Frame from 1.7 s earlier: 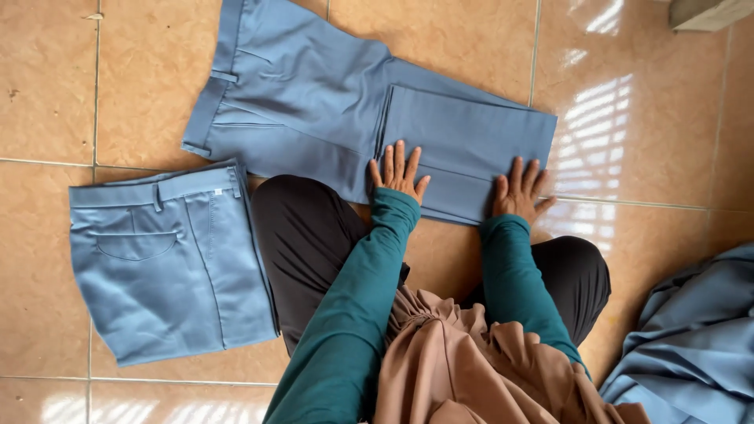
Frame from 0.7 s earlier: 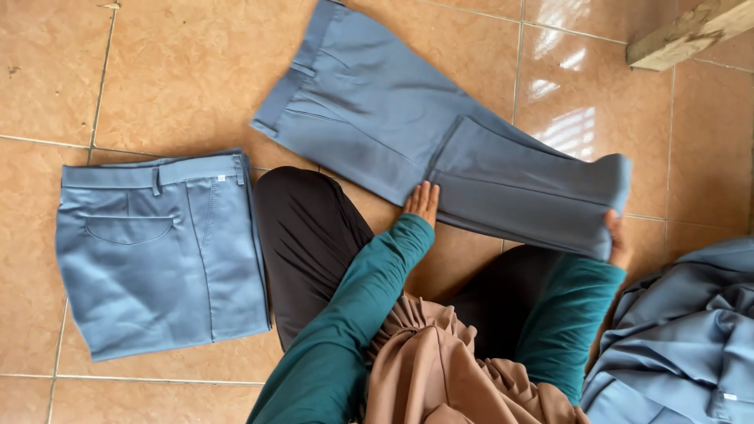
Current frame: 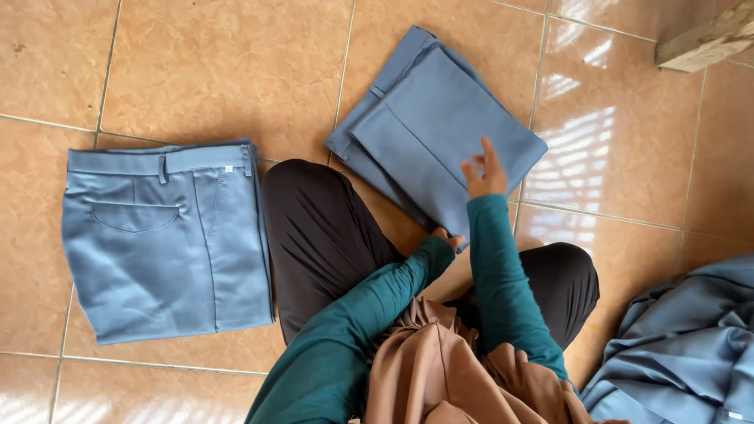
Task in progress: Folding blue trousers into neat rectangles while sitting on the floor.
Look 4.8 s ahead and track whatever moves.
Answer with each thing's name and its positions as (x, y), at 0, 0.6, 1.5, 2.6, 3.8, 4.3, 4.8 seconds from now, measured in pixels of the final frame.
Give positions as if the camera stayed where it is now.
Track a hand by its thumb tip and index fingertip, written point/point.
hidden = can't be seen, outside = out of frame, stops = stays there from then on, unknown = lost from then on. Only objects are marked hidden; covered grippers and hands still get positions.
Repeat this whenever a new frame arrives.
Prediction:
blue trousers: (434, 135) (476, 131) stops
left hand: (464, 239)/(453, 240) (414, 152)/(396, 135) (451, 164)/(452, 134) (454, 160)/(458, 133) (450, 161)/(454, 134) (446, 161)/(450, 134) (443, 162)/(445, 135)
right hand: (465, 163)/(486, 138) (498, 192)/(502, 165) (449, 171)/(458, 150) (535, 116)/(559, 105) (531, 154)/(546, 145) (498, 151)/(511, 133) (452, 158)/(462, 136)

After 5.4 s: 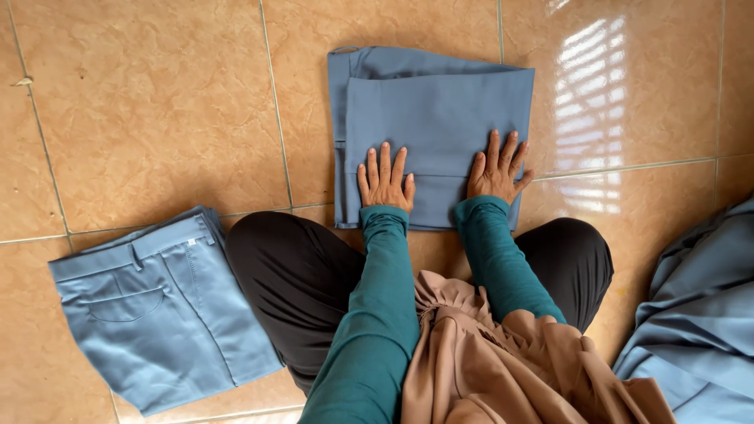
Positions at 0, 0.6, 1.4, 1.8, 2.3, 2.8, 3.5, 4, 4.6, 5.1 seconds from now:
blue trousers: (430, 139) (430, 139) (437, 145) (429, 148) (429, 156) (429, 156) (429, 156) (429, 156) (435, 157) (368, 193)
left hand: (411, 174)/(404, 147) (443, 173)/(444, 145) (359, 81)/(351, 93) (336, 94)/(327, 78) (403, 134)/(394, 104) (413, 173)/(403, 147) (418, 213)/(413, 188) (368, 194)/(342, 171) (370, 186)/(347, 180) (339, 222)/(323, 206)
right hand: (480, 155)/(493, 132) (482, 166)/(497, 142) (484, 165)/(502, 141) (482, 161)/(498, 139) (491, 127)/(506, 102) (423, 182)/(430, 156) (442, 214)/(450, 189) (428, 217)/(435, 191) (434, 268)/(462, 213) (425, 270)/(412, 229)

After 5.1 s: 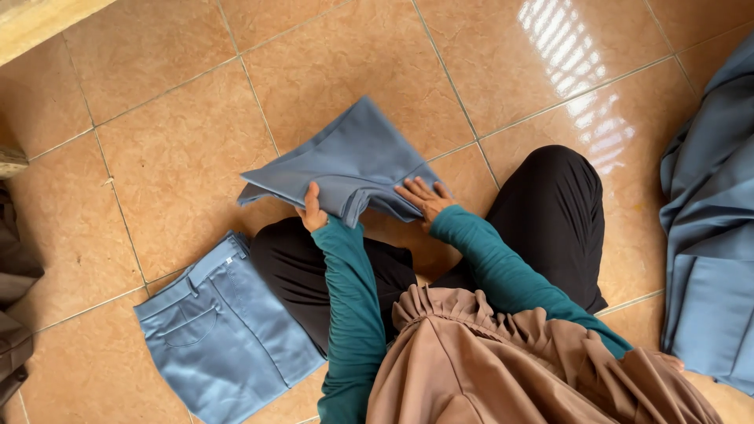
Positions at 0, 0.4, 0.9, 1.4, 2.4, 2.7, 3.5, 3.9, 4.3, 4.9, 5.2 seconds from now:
blue trousers: (348, 165) (367, 117) (397, 116) (395, 123) (396, 135) stops
left hand: (312, 181)/(307, 180) (389, 93)/(374, 76) (384, 168)/(393, 180) (373, 176)/(342, 168) (419, 187)/(416, 166) (391, 165)/(382, 143) (331, 111)/(314, 90) (391, 136)/(382, 108) (331, 127)/(303, 113) (356, 164)/(336, 149) (351, 156)/(313, 153)
right hand: (424, 223)/(399, 188) (426, 197)/(421, 191) (429, 179)/(439, 162) (447, 180)/(467, 151) (441, 143)/(449, 119) (433, 141)/(444, 118) (432, 139)/(443, 115) (434, 140)/(444, 116) (435, 140)/(446, 116) (435, 143)/(445, 119) (442, 138)/(468, 115)

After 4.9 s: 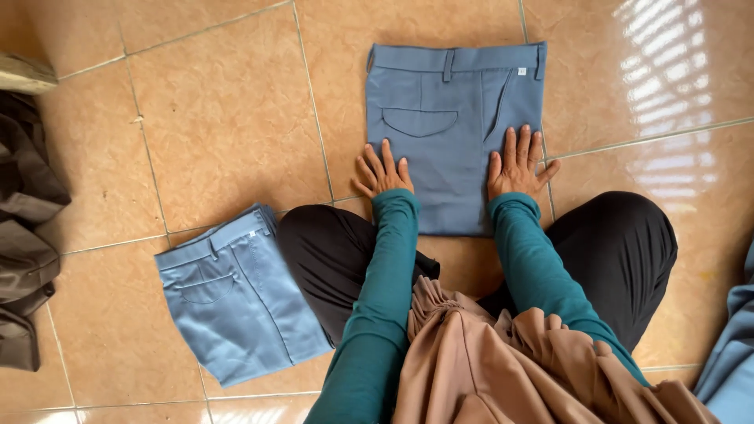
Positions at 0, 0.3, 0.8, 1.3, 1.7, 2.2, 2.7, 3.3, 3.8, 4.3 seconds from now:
blue trousers: (454, 138) (451, 136) (449, 134) (446, 129) (305, 175) (217, 318) (201, 312) stops
left hand: (403, 160)/(385, 140) (399, 145)/(360, 134) (395, 149)/(374, 152) (392, 120)/(376, 125) (239, 165)/(213, 167) (178, 334)/(169, 345) (176, 327)/(134, 348) (237, 279)/(204, 280) (232, 258)/(199, 257) (247, 240)/(213, 235)
right hand: (493, 156)/(511, 130) (502, 150)/(538, 130) (498, 144)/(519, 145) (492, 132)/(517, 130) (337, 173)/(349, 163) (253, 309)/(272, 277) (259, 286)/(252, 257) (243, 272)/(222, 251) (241, 253)/(224, 226) (256, 232)/(247, 203)

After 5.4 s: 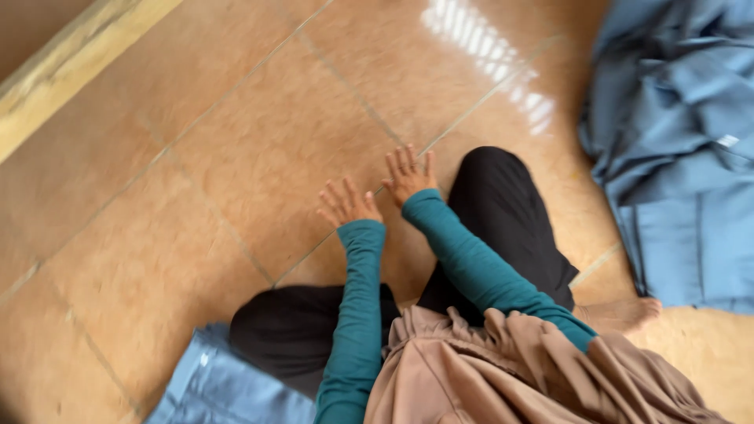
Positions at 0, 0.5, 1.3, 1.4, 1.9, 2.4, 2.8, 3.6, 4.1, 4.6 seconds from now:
blue trousers: (689, 218) (689, 218) (689, 218) (678, 65) (628, 121) (576, 148) (559, 155) (533, 152) (494, 140) (372, 190)
left hand: (369, 193)/(346, 177) (478, 109)/(469, 72) (513, 49)/outside (500, 33)/outside (437, 58)/(422, 47) (426, 76)/(406, 86) (422, 95)/(407, 105) (403, 108)/(381, 116) (358, 174)/(343, 193) (267, 289)/(254, 320)
right hand: (383, 182)/(389, 155) (499, 108)/(519, 84) (583, 36)/(621, 11) (569, 41)/(602, 17) (574, 69)/(604, 52) (509, 126)/(513, 110) (502, 109)/(508, 99) (472, 126)/(492, 108) (421, 145)/(418, 116) (321, 246)/(313, 230)

